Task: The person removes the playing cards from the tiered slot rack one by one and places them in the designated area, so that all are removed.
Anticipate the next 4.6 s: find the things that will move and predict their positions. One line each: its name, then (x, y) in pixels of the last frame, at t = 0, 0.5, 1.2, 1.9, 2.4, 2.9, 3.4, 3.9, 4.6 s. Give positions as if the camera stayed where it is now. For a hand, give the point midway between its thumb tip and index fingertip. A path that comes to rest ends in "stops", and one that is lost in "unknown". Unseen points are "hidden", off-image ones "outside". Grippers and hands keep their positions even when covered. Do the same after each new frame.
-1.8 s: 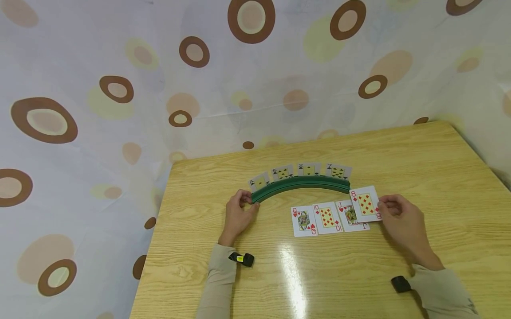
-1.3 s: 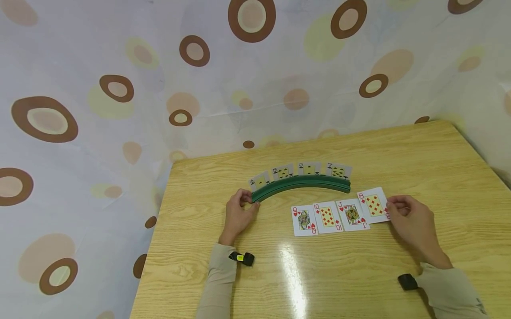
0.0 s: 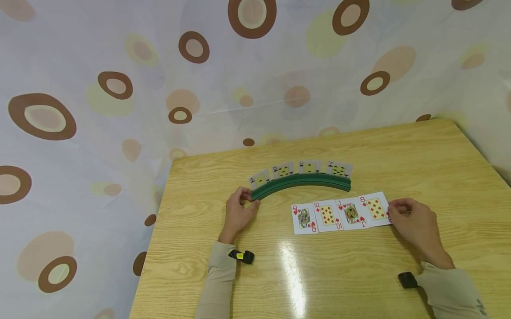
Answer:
seven of clubs playing card: (339, 170) (339, 170) (339, 170) (339, 170) (339, 170) (339, 171) (342, 177) (332, 201) (316, 235)
right hand: (390, 205) (390, 205) (381, 200) (366, 186) (356, 173) (353, 171) (358, 178) (347, 199) (330, 226)

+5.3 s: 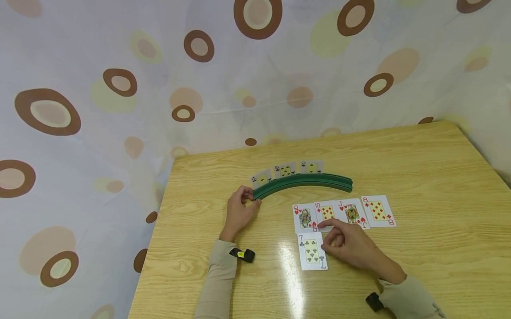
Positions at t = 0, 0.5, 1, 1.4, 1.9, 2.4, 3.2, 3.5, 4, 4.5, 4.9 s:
two of spades playing card: (311, 168) (311, 168) (311, 168) (311, 168) (311, 168) (311, 168) (311, 168) (312, 169) (318, 171) (325, 189) (335, 204)
right hand: (323, 235) (322, 247) (323, 246) (325, 234) (334, 202) (332, 169) (325, 169) (325, 168) (333, 172) (340, 189) (348, 199)

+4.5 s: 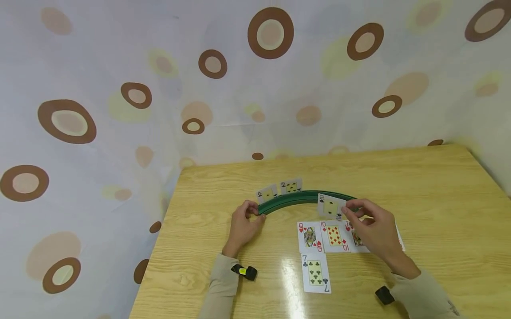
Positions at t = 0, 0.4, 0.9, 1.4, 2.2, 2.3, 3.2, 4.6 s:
two of spades playing card: (331, 206) (341, 222) (342, 245) (342, 260) (343, 269) stops
right hand: (346, 207) (355, 218) (356, 235) (354, 245) (352, 251) (352, 251) (351, 243) (326, 196)

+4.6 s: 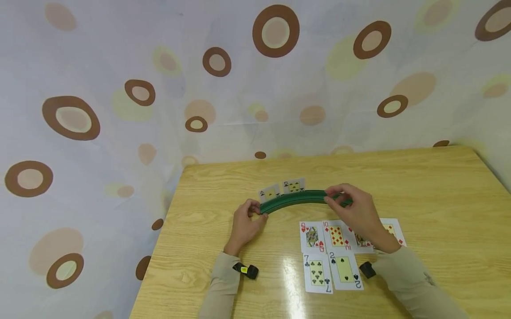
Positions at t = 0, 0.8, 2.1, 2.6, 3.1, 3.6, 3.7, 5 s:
five of clubs playing card: (294, 187) (294, 187) (295, 188) (303, 190) (311, 201) (327, 209) (329, 211) (363, 242)
right hand: (329, 196) (310, 187) (309, 186) (317, 189) (325, 198) (340, 207) (343, 208) (375, 237)

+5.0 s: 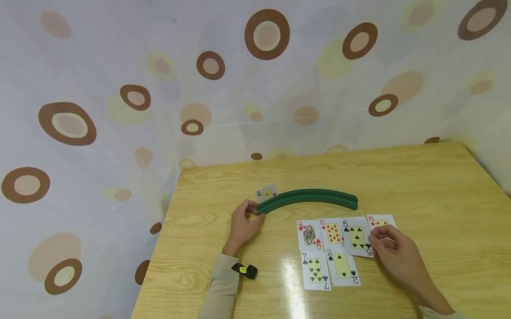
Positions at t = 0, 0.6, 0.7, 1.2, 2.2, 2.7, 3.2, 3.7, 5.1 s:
five of clubs playing card: (358, 237) (369, 252) (371, 255) (375, 268) (361, 256) stops
right hand: (370, 233) (380, 243) (381, 246) (384, 258) (368, 246) (340, 226) (318, 209) (305, 203) (282, 187)

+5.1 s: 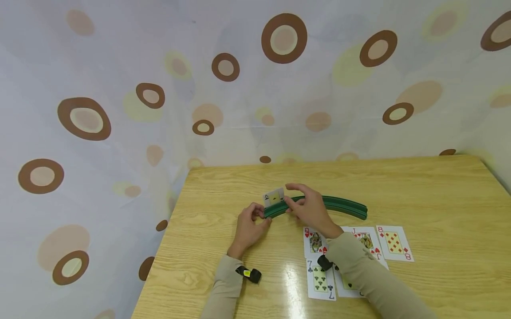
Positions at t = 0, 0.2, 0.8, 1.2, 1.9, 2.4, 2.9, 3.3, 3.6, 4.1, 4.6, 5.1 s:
ace of clubs playing card: (274, 198) (274, 198) (275, 198) (275, 198) (288, 192) (337, 193) (368, 207) (381, 215) (386, 229) (395, 249) (408, 270) (409, 278)
right hand: (290, 191) (289, 193) (287, 194) (287, 194) (303, 191) (350, 194) (382, 209) (395, 218) (399, 231) (410, 247) (423, 262) (428, 274)

